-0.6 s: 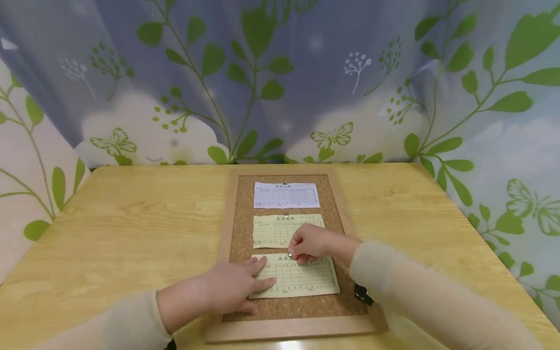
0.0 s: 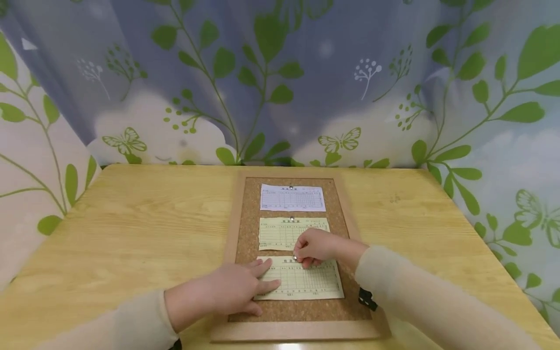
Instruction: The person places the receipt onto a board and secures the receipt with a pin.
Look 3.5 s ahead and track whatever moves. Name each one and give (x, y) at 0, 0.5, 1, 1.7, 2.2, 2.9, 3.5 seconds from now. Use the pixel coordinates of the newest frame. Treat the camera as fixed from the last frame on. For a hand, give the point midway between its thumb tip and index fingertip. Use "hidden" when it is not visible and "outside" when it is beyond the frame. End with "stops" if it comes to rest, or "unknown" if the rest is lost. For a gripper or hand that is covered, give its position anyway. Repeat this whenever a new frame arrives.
right hand: (296, 252) (301, 253) (294, 265) (292, 267) stops

